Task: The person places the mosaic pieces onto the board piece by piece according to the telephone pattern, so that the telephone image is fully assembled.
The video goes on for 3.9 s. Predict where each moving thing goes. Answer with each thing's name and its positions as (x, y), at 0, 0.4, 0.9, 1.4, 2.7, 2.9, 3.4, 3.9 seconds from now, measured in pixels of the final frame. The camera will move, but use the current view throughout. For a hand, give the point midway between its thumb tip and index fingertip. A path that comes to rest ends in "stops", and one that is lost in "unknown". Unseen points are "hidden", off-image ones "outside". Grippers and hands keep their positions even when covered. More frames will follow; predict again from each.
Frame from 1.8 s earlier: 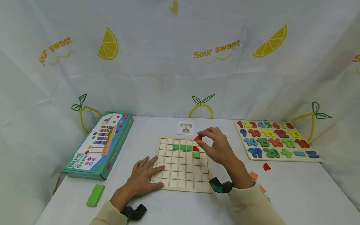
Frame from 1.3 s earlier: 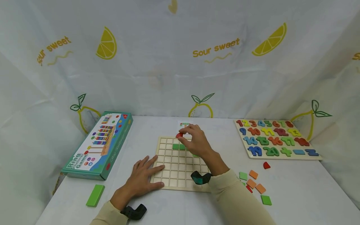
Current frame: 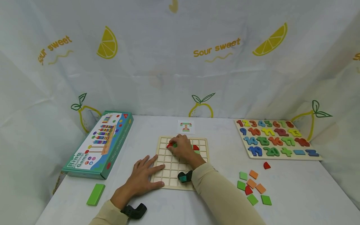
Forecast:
green square tile: (244, 176) (244, 176) (244, 176) (244, 176) (244, 175) (243, 173) (243, 163) (223, 146)
right hand: (172, 146) (173, 144) (181, 141) (212, 140) (246, 177) (246, 176) (247, 165) (228, 149)

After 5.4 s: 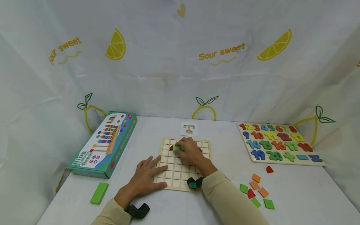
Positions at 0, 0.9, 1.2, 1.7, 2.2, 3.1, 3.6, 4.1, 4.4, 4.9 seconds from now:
orange square tile: (256, 178) (256, 178) (256, 178) (256, 178) (256, 178) (256, 178) (256, 176) (258, 172) (255, 164) (229, 151)
right hand: (178, 149) (175, 153) (175, 152) (193, 140) (229, 148) (259, 172) (260, 178) (262, 175) (258, 165) (234, 152)

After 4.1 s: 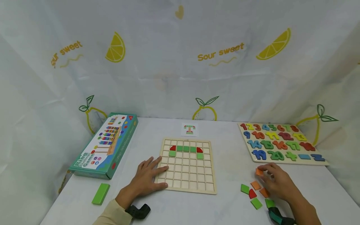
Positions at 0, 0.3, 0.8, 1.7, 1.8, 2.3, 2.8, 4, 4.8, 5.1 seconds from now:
orange square tile: (259, 173) (255, 164) (229, 151) (192, 149) (190, 150) (187, 154) stops
right hand: (263, 175) (259, 166) (234, 153) (195, 151) (193, 151) (190, 155) (189, 154) (239, 163) (257, 182) (259, 187)

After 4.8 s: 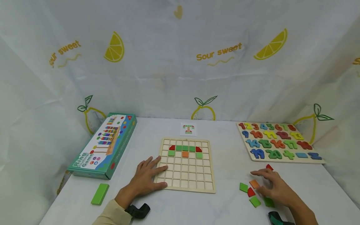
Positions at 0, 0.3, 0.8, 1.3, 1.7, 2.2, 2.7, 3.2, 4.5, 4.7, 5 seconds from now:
orange square tile: (254, 184) (254, 184) (254, 179) (253, 170) (239, 162) (212, 152) (190, 150) (186, 157) (185, 161) stops
right hand: (256, 181) (258, 186) (258, 183) (256, 172) (242, 164) (215, 154) (193, 152) (189, 158) (195, 154) (202, 152) (220, 154)

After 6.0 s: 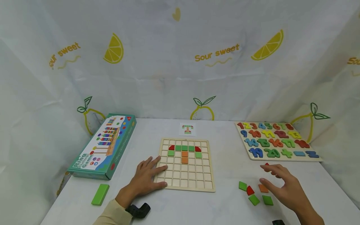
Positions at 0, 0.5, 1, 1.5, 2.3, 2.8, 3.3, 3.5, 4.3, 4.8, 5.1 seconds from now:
orange square tile: (263, 188) (263, 188) (262, 185) (263, 182) (247, 165) (217, 156) (193, 157) (190, 159) (185, 166) stops
right hand: (264, 173) (264, 181) (266, 185) (267, 184) (251, 167) (221, 158) (197, 159) (193, 161) (189, 167) (188, 168) (190, 166)

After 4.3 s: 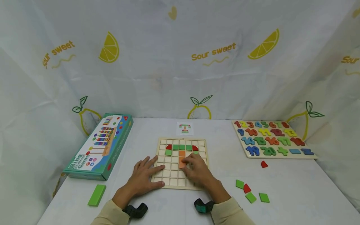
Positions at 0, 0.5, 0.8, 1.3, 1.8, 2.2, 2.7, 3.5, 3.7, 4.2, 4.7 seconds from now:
red quarter-circle tile: (264, 164) (264, 164) (264, 164) (264, 164) (264, 164) (264, 164) (264, 164) (262, 166) (262, 167) (264, 162) (260, 158)
right hand: (186, 166) (186, 167) (187, 165) (202, 160) (235, 159) (260, 155) (268, 161) (266, 166) (266, 168) (267, 164) (261, 158)

